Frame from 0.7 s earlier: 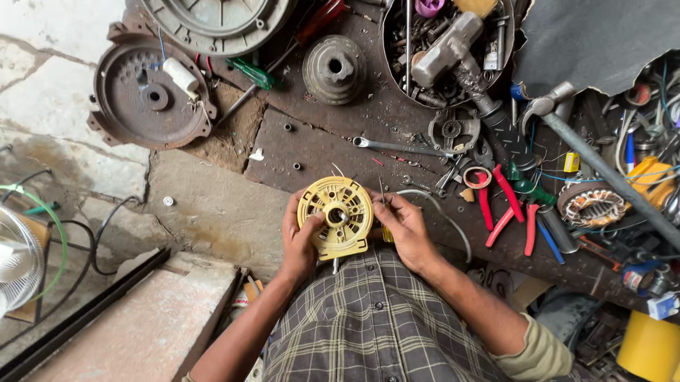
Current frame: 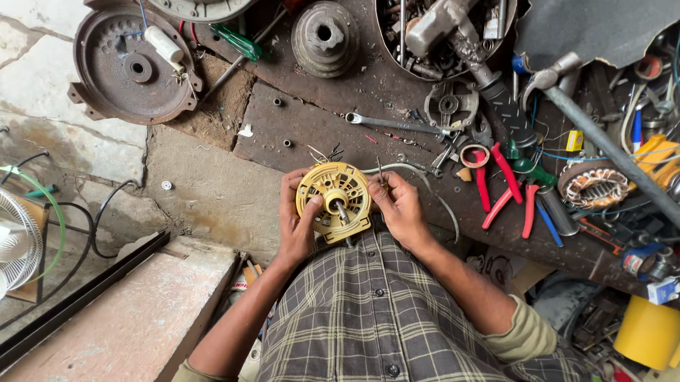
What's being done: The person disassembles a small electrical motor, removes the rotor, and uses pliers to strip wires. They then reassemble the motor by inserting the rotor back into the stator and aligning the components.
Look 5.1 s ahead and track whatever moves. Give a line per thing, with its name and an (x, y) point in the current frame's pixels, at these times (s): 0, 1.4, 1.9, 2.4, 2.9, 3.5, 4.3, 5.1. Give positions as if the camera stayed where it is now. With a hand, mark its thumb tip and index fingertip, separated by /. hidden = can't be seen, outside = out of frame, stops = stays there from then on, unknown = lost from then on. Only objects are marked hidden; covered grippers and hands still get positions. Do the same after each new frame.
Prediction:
small yellow-handled screwdriver: (382, 189) (382, 192) (445, 187) hidden hidden hidden hidden hidden
left hand: (319, 200)/(316, 182) (315, 189)/(311, 175) stops
right hand: (372, 188)/(366, 186) (371, 187)/(366, 185) (431, 179)/(436, 175) (410, 177)/(413, 172) (333, 188)/(329, 176) (342, 194)/(338, 185) (366, 203)/(365, 189) (376, 166)/(374, 141)

